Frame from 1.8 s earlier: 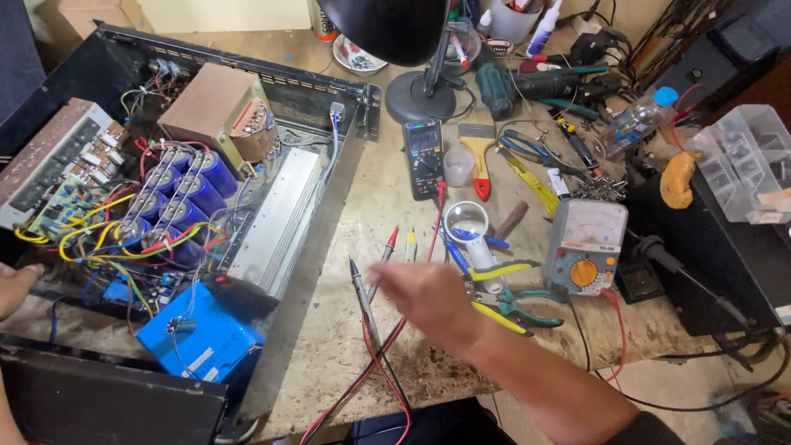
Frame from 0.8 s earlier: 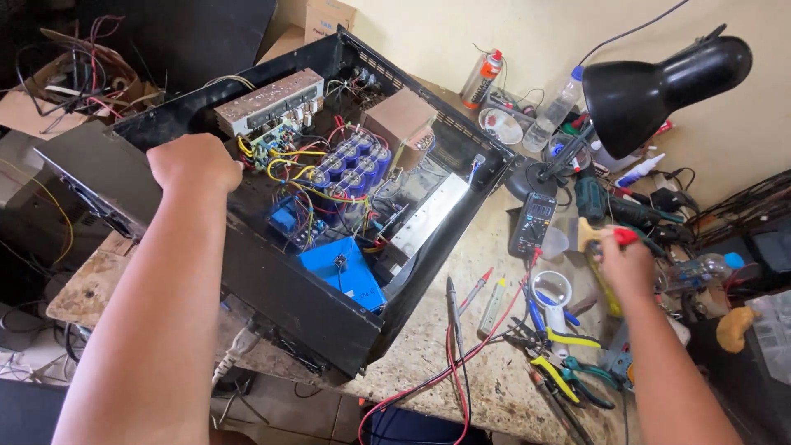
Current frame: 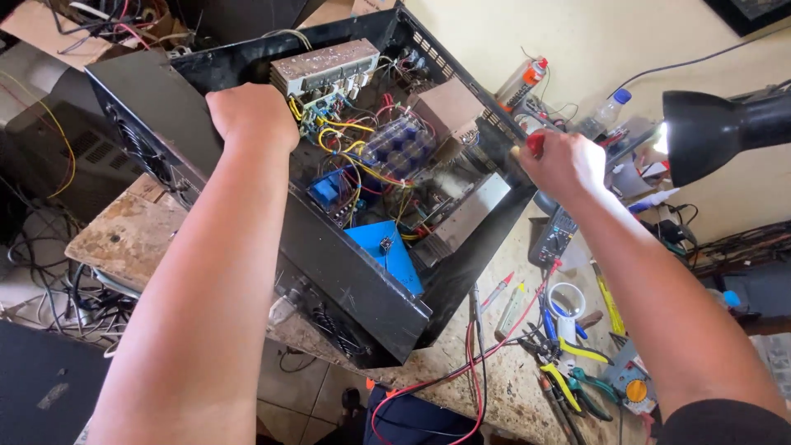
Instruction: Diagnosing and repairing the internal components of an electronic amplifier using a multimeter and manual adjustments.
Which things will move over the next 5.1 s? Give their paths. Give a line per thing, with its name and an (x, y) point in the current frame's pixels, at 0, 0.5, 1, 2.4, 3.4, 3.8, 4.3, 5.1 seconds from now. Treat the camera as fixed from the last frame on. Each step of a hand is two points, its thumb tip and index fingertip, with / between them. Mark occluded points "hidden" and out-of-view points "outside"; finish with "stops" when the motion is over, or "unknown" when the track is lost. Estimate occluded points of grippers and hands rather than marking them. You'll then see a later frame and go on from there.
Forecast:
paintbrush with red-tipped wooden handle: (529, 145) (503, 113) (482, 69) outside (407, 11) (411, 22) (422, 33) (506, 99)
left hand: (268, 117)/(265, 123) (264, 119)/(262, 122) (263, 113)/(266, 118) (274, 132)/(271, 128) (272, 132)/(271, 131) (273, 133)/(272, 129) (256, 119)/(267, 125) (261, 110)/(266, 120)
right hand: (527, 142)/(533, 146) (511, 120)/(516, 116) (478, 81)/(489, 86) outside (408, 14)/(420, 32) (410, 18)/(429, 38) (423, 37)/(439, 47) (501, 100)/(515, 111)

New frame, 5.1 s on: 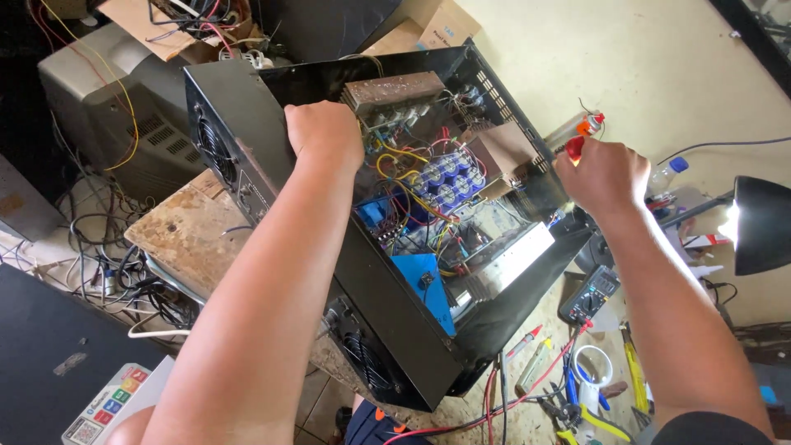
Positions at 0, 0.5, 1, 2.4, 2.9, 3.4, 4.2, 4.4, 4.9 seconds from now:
open black amplifier chassis: (398, 216) (397, 213) (396, 213) (395, 211) (393, 209) (391, 208) (384, 194) stops
paintbrush with red-tipped wooden handle: (571, 153) (549, 189) (559, 182) (588, 219) (585, 196) (644, 232) (593, 277) (597, 274) (685, 333)
left hand: (335, 129)/(336, 137) (336, 133)/(335, 138) (337, 136)/(333, 140) (339, 147)/(339, 148) (340, 144)/(338, 144) (342, 142)/(332, 144) (358, 142)/(325, 155) stops
right hand: (568, 155)/(579, 168) (556, 181)/(570, 204) (561, 180)/(579, 197) (580, 207)/(600, 223) (577, 204)/(588, 207) (638, 242)/(648, 239) (601, 275)/(596, 276) (609, 273)/(606, 275) (664, 352)/(666, 328)

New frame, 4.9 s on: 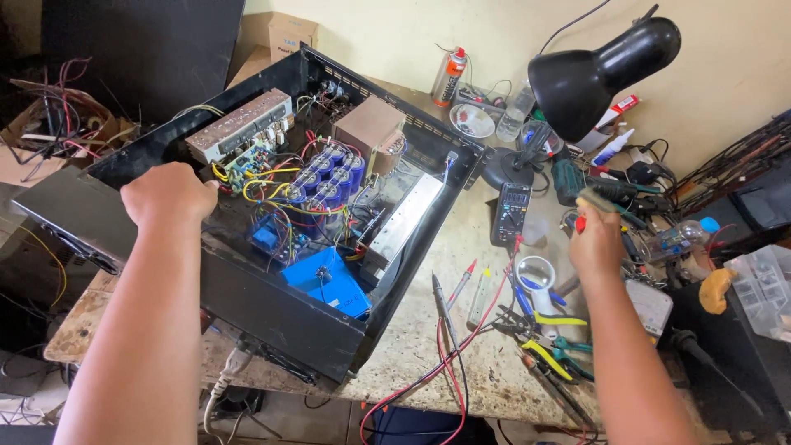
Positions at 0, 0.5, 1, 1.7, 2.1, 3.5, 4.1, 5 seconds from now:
open black amplifier chassis: (274, 210) (282, 215) (300, 213) (302, 219) (308, 221) stops
left hand: (215, 183)/(190, 211) (214, 189)/(189, 212) (213, 195)/(188, 200) (211, 207)/(189, 212) (229, 214)/(209, 214) (280, 242)/(223, 221) (280, 240)/(218, 223) (282, 240)/(216, 221)
right hand: (581, 232)/(576, 211) (499, 143)/(498, 141) (436, 118)/(462, 142) (434, 115)/(465, 138) (435, 112)/(463, 136) (435, 114)/(462, 136) (430, 121)/(462, 133) (430, 122)/(456, 128)

